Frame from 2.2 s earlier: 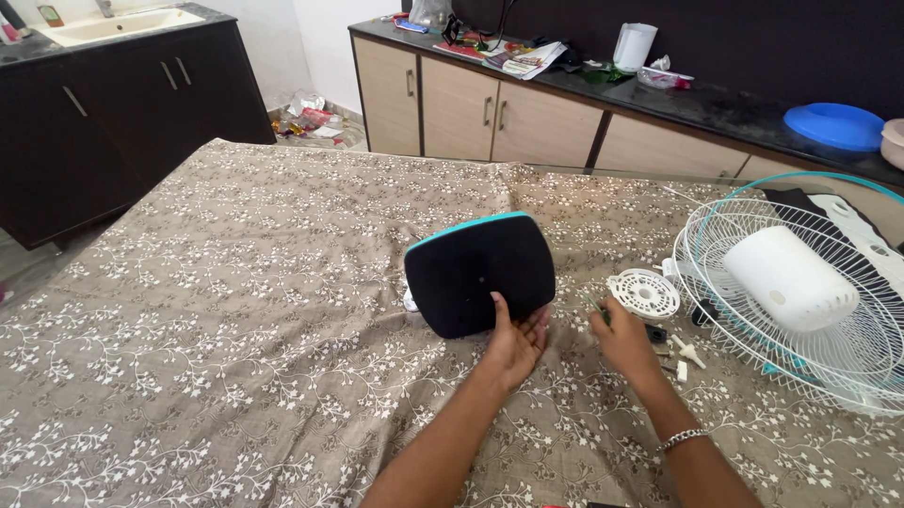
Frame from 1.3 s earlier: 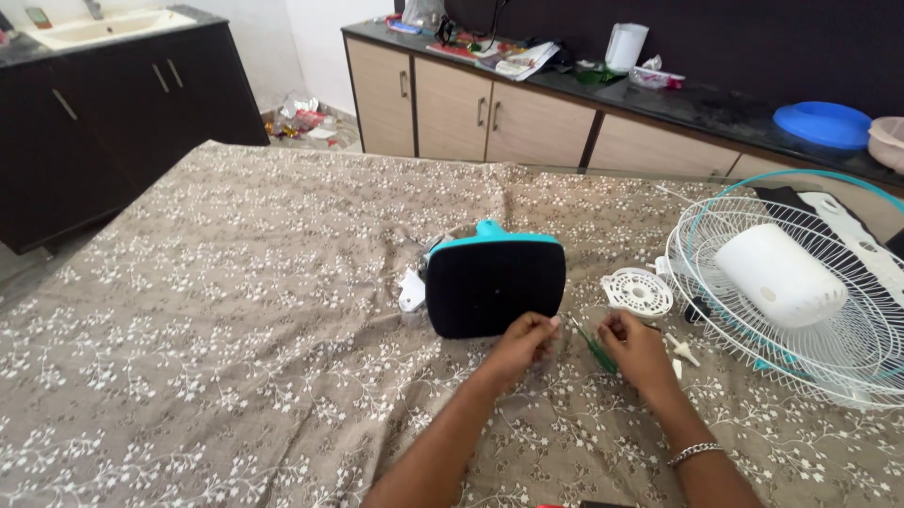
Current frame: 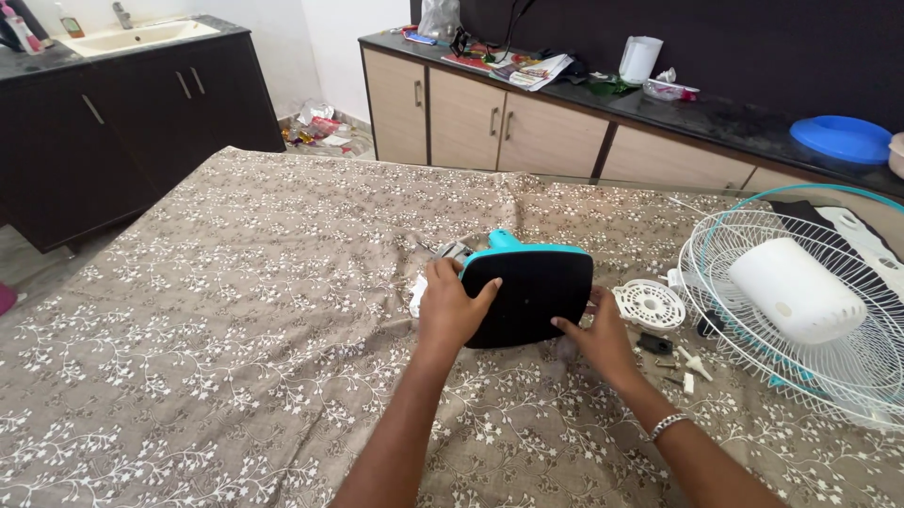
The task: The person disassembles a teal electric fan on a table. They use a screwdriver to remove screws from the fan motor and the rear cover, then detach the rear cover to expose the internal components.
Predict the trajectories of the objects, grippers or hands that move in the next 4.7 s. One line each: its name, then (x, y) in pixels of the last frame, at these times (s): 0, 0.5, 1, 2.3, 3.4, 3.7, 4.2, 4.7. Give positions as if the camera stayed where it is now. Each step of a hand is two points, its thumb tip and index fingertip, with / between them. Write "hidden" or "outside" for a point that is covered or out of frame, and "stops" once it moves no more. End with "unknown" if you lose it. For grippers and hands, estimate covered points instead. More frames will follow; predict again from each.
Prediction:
black vented base cover: (525, 299) (526, 306) (535, 355) (523, 397) stops
teal fan base: (520, 248) (518, 293) stops
left hand: (497, 283)/(455, 271) (500, 291)/(457, 270) (457, 297)/(467, 323) (489, 343)/(478, 336) stops
right hand: (554, 321)/(590, 289) (547, 317)/(584, 293) (605, 357)/(600, 346) (632, 404)/(607, 391) (608, 394)/(602, 377) (590, 356)/(587, 342) (574, 354)/(569, 343) (622, 411)/(604, 398)

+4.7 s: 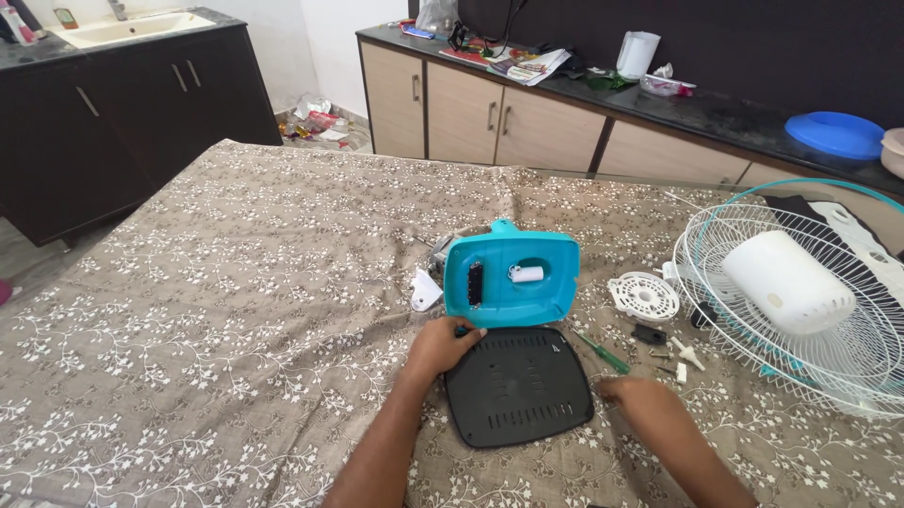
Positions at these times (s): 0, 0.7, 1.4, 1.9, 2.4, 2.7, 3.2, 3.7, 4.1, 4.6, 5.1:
black vented base cover: (517, 385) (514, 387) (475, 410) (361, 401) (333, 366) stops
green screwdriver: (605, 354) (593, 345) (585, 335) (593, 339) (598, 341) (604, 331) (548, 325) (541, 325) (521, 299) (504, 306) (497, 312)
small metal screws: (555, 346) (555, 346) (502, 345) (382, 331) (328, 305) stops
left hand: (483, 334)/(472, 329) (479, 335)/(471, 330) (428, 360)/(423, 358) (308, 373)/(304, 375) (269, 363)/(255, 373) (284, 343)/(255, 352) (469, 285)/(434, 255) (483, 276)/(475, 258) (489, 284)/(480, 269) stops
right hand: (616, 399)/(599, 386) (596, 367)/(595, 361) (573, 335)/(578, 329) (585, 339)/(591, 330) (592, 346)/(602, 341) (594, 329)/(597, 327) (535, 329)/(536, 315) (530, 335)/(531, 323) (511, 302)/(518, 290) (496, 310)/(501, 298) (494, 313)/(495, 298)

